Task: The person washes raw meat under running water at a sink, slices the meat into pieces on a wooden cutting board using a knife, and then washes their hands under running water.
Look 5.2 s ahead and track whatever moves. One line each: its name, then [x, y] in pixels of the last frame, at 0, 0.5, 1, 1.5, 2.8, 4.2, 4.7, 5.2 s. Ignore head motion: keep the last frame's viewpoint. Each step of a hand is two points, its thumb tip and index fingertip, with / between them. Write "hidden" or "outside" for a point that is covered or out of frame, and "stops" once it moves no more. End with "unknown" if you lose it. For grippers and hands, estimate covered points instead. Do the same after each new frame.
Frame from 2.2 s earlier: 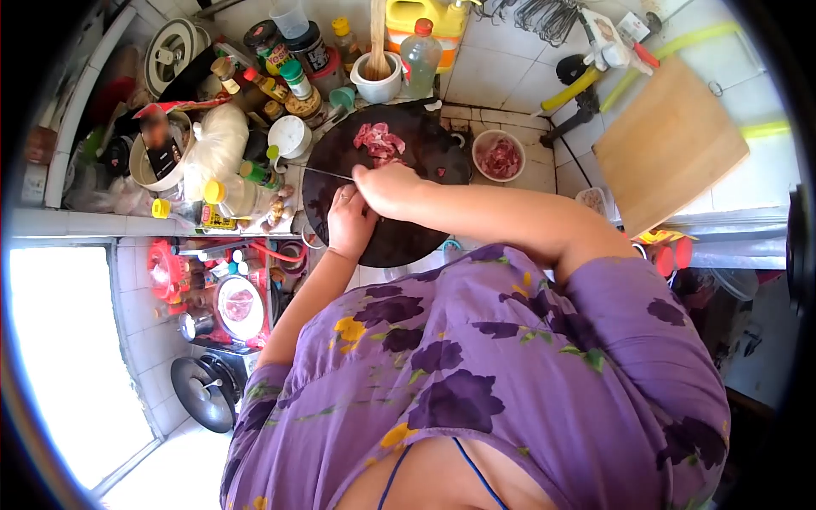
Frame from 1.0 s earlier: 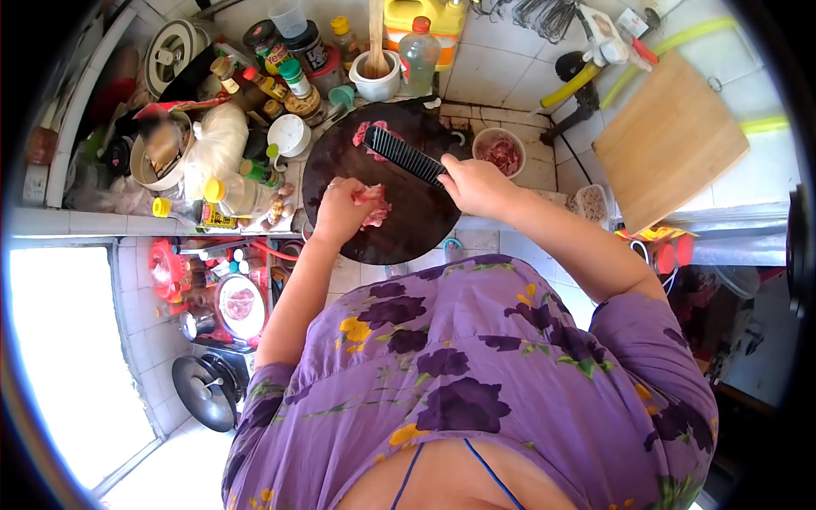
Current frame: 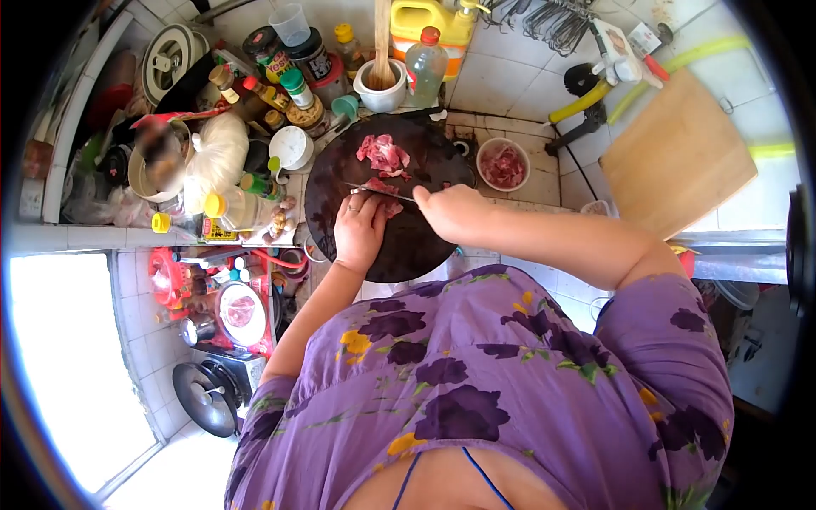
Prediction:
black ribbed cleaver: [381, 193] [385, 191] [373, 188] [358, 182] [375, 187] [372, 186] [359, 183] [357, 182]
right hand: [427, 206]/[434, 202] [430, 206]/[435, 199] [422, 205]/[423, 197] [405, 203]/[405, 191] [416, 205]/[420, 196] [415, 209]/[419, 198] [400, 208]/[403, 195] [400, 205]/[402, 194]

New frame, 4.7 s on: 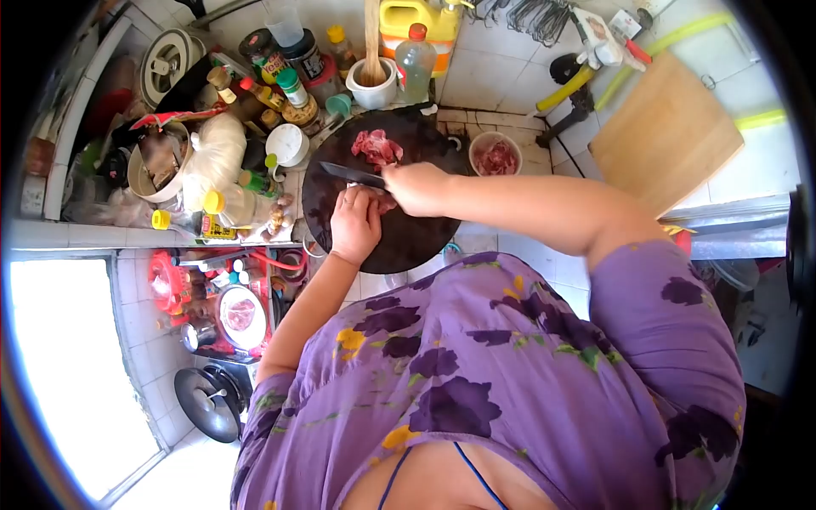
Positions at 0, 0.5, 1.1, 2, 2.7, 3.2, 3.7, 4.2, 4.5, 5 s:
black ribbed cleaver: [354, 175] [353, 174] [331, 172] [407, 163] [403, 167] [366, 177] [352, 181] [344, 175] [372, 182] [378, 183]
left hand: [374, 203]/[374, 200] [385, 211]/[375, 198] [383, 212]/[376, 201] [358, 185]/[345, 175] [380, 201]/[374, 196] [382, 197]/[378, 192] [380, 203]/[377, 196] stops
right hand: [396, 197]/[398, 185] [395, 195]/[396, 184] [376, 190]/[376, 180] [442, 184]/[449, 176] [444, 190]/[446, 182] [410, 195]/[415, 188] [399, 197]/[401, 188] [388, 193]/[391, 186] [411, 197]/[415, 192] [422, 200]/[426, 190]

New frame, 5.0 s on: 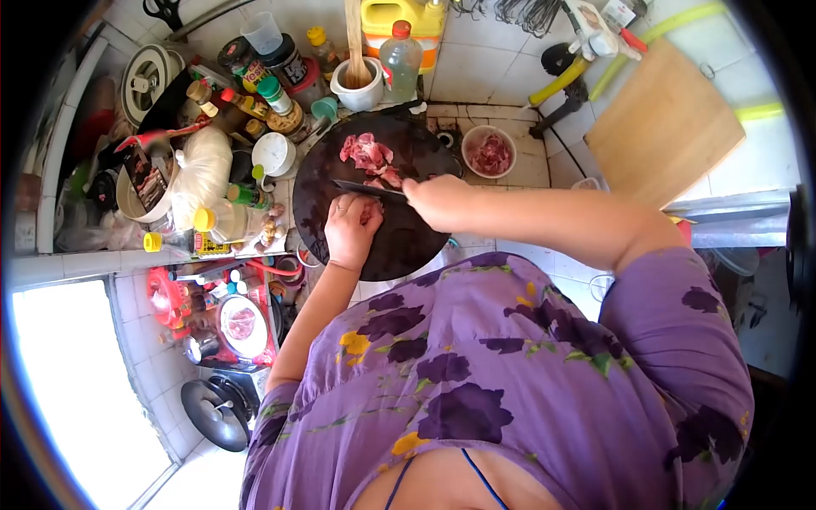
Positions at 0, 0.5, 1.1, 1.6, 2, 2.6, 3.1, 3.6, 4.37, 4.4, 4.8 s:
black ribbed cleaver: [369, 190] [371, 191] [374, 187] [374, 167] [379, 175] [369, 205] [362, 202] [365, 200] [305, 194] stops
chunk of raw meat: [369, 210] [368, 210] [369, 209] [365, 211] [357, 211] [357, 216] [358, 211] [357, 211] [352, 221] stops
left hand: [376, 209]/[371, 206] [377, 210]/[370, 207] [375, 208]/[368, 202] [362, 214]/[346, 204] [358, 213]/[331, 202] [358, 219]/[349, 209] [360, 217]/[360, 211] [354, 214]/[354, 208] stops
right hand: [415, 204]/[418, 194] [420, 205]/[420, 197] [415, 203]/[420, 191] [417, 192]/[427, 180] [422, 200]/[429, 188] [425, 223]/[423, 213] [413, 220]/[415, 211] [419, 215]/[417, 205] [362, 204]/[360, 194] stops

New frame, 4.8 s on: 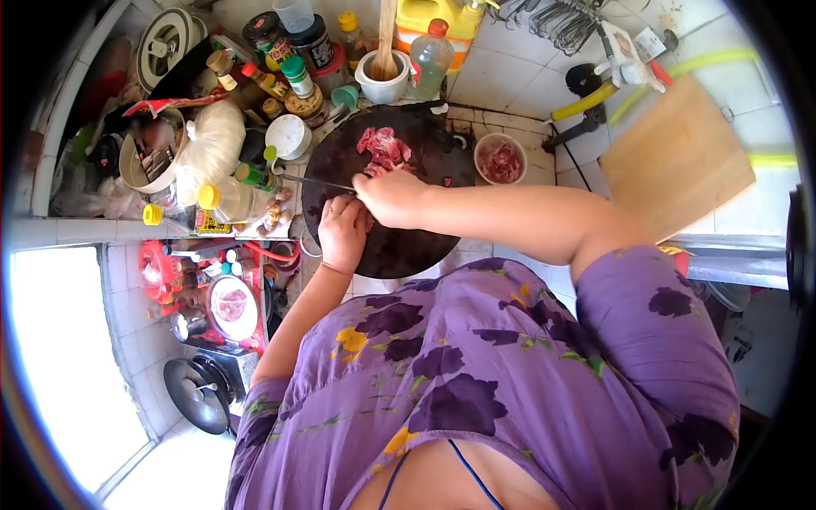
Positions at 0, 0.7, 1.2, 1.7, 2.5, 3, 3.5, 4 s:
black ribbed cleaver: [319, 182] [353, 186] [349, 187] [346, 188] [331, 183] [341, 184] [340, 181] [385, 187]
right hand: [372, 200]/[372, 190] [408, 206]/[404, 194] [397, 202]/[397, 190] [396, 201]/[396, 189] [383, 198]/[380, 187] [390, 200]/[385, 184] [388, 202]/[388, 193] [426, 203]/[436, 195]

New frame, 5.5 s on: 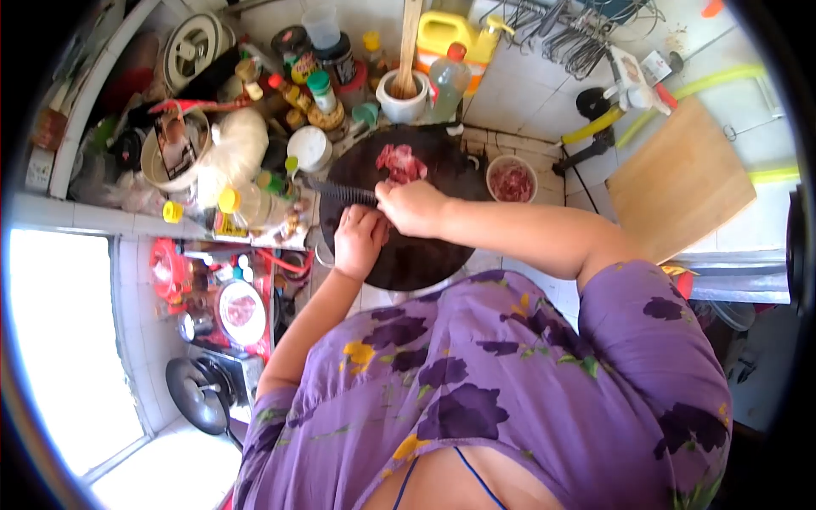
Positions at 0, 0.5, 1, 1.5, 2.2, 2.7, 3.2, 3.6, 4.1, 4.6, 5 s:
black ribbed cleaver: [345, 194] [397, 207] [331, 179] [319, 168] [370, 199] [424, 247] [393, 240] stops
left hand: [381, 221]/[381, 217] [383, 236]/[383, 231] [383, 236]/[381, 230] [381, 236]/[379, 230] [386, 230]/[382, 224] [323, 221]/[320, 216] [302, 176]/[348, 162] [454, 137]/[479, 148] [535, 141]/[540, 143] [546, 143]/[546, 135] [546, 176]/[545, 155]
right hand: [387, 208]/[390, 200] [437, 228]/[445, 216] [382, 207]/[387, 192] [373, 200]/[382, 188] [408, 221]/[413, 206] [477, 259]/[469, 246] [441, 244]/[427, 222] [539, 165]/[538, 164] [556, 140]/[551, 141] [618, 134]/[631, 121] [637, 101]/[646, 82]

